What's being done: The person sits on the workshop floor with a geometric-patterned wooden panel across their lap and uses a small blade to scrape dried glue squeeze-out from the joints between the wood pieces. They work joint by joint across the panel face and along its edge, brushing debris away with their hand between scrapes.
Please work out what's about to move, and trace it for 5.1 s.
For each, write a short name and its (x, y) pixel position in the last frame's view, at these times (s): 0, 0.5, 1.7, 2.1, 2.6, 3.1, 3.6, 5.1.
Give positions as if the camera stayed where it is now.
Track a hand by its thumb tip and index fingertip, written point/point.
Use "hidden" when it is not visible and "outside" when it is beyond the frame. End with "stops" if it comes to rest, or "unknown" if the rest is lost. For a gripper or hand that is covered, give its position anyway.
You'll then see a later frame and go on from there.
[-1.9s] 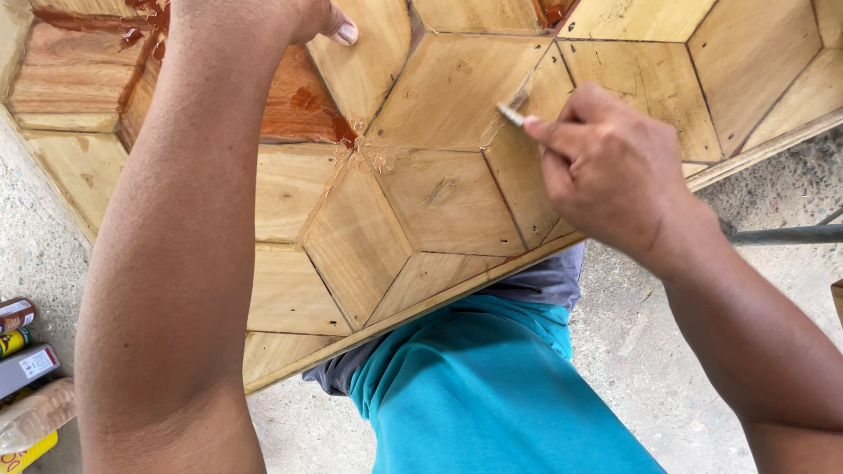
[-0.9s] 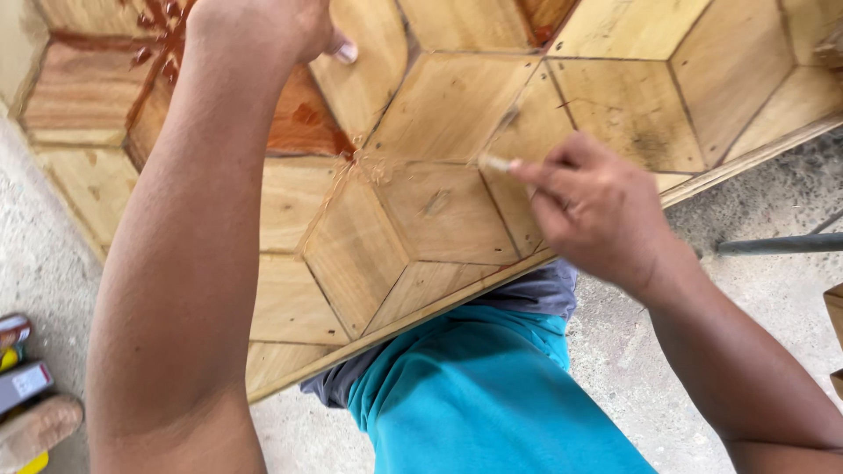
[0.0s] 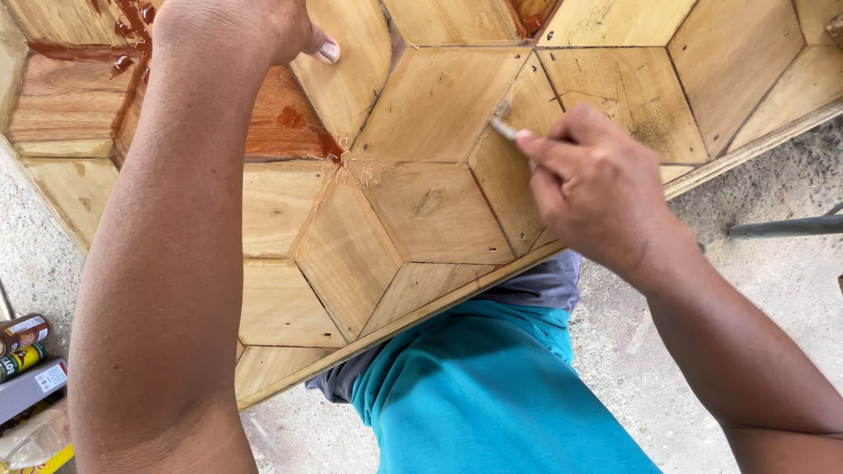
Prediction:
thin metal scraper blade: (506, 130) (511, 134) outside outside (736, 83) (549, 69) (539, 69) (538, 66)
left hand: (332, 56)/(273, 26) (335, 54)/(272, 21) (333, 58)/outside (315, 59)/(260, 3) (344, 57)/outside (339, 60)/(287, 15) (338, 58)/(283, 6) (346, 60)/(286, 17)
right hand: (545, 150)/(531, 137) (552, 145)/(538, 141) outside outside (758, 106)/(750, 77) (594, 87)/(572, 80) (576, 96)/(556, 89) (573, 90)/(557, 78)

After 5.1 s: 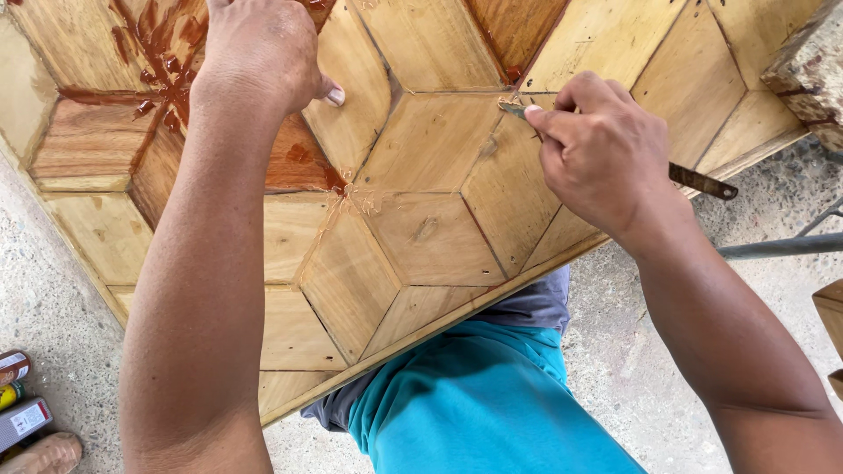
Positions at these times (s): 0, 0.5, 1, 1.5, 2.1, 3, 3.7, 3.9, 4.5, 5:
thin metal scraper blade: (518, 111) (517, 109) (523, 124) (533, 118) (537, 113) (551, 84) (557, 86) (556, 100) outside outside
left hand: (345, 104)/(291, 67) (342, 106)/(292, 74) (343, 103)/(294, 64) (346, 100)/(298, 37) (342, 104)/(293, 69) (355, 93)/(298, 76) (353, 92)/(299, 61) (350, 93)/(296, 62) (345, 97)/(291, 25) (316, 107)/(268, 51)
right hand: (549, 131)/(535, 121) (550, 129)/(534, 122) (550, 130)/(533, 124) (562, 142)/(548, 130) (572, 136)/(556, 122) (595, 83)/(574, 85) (608, 87)/(580, 91) (609, 100)/(577, 99) outside outside

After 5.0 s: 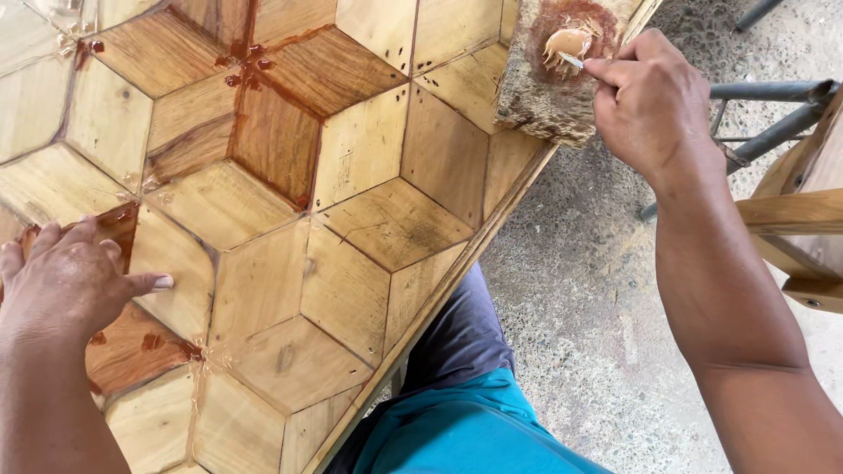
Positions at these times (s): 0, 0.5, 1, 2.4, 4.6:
thin metal scraper blade: (574, 62) (502, 147) (360, 209) (377, 228) (386, 224)
left hand: (175, 281)/(117, 254) (188, 268)/(120, 248) (184, 264)/(134, 264) (189, 264)/(134, 295) unknown
right hand: (609, 84)/(594, 79) (520, 157)/(502, 141) (391, 221)/(381, 215) (411, 197)/(394, 218) (425, 192)/(407, 213)

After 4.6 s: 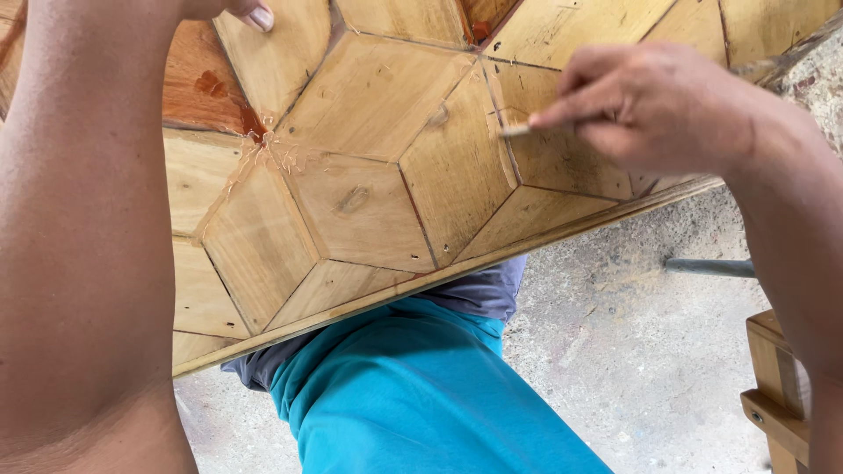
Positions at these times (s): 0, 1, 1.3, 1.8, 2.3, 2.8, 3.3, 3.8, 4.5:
thin metal scraper blade: (519, 129) (545, 156) (483, 92) (476, 98) (481, 100) (483, 104) (491, 109) (526, 79) (512, 77)
right hand: (593, 124)/(549, 132) (580, 189)/(570, 162) (519, 120)/(503, 97) (502, 132)/(495, 114) (506, 135)/(496, 109) (508, 133)/(494, 116) (535, 134)/(517, 123) (554, 108)/(541, 93) (561, 102)/(536, 91)

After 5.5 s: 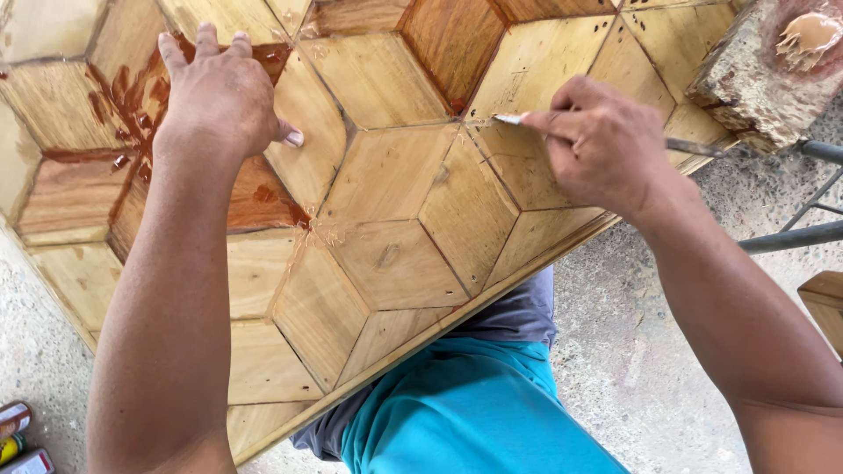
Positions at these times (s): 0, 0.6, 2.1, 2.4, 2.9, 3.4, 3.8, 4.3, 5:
thin metal scraper blade: (511, 120) (485, 134) (499, 174) (485, 163) (473, 147) (470, 151) (537, 172) (796, 91) (787, 69)
left hand: (304, 145)/(260, 108) (290, 151)/(247, 121) (291, 153)/(242, 132) (291, 153)/(242, 136) (292, 153)/(244, 134) (294, 154)/(248, 131) (294, 152)/(246, 129) (292, 144)/(244, 84) (305, 140)/(258, 105)
right hand: (556, 137)/(529, 137) (499, 170)/(492, 151) (488, 169)/(485, 160) (495, 169)/(487, 156) (499, 180)/(488, 164) (502, 175)/(486, 163) (558, 185)/(544, 172) (805, 128)/(799, 119) (810, 74)/(793, 60)

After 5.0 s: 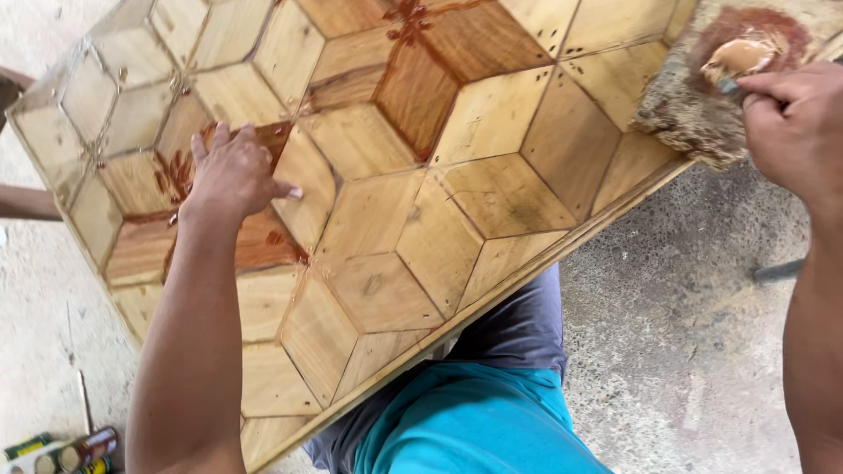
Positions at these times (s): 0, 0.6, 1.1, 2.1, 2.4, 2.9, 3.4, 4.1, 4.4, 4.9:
thin metal scraper blade: (731, 86) (498, 158) (498, 157) (534, 158) (516, 167) (491, 172) (521, 189) (534, 181) (498, 206) (476, 153)
left hand: (306, 193)/(271, 168) (307, 201)/(273, 182) (308, 196)/(272, 169) (302, 201)/(267, 179) (299, 203)/(265, 185) (300, 204)/(266, 188) (300, 204)/(264, 194) (299, 204)/(262, 193) (302, 204)/(265, 196) (310, 198)/(277, 170)
right hand: (753, 88)/(736, 77) (535, 170)/(521, 166) (538, 164)/(519, 170) (565, 178)/(552, 174) (521, 199)/(522, 196) (496, 200)/(499, 196) (512, 187)/(508, 196) (526, 195)/(521, 186) (488, 202)/(483, 191) (507, 157)/(493, 154)

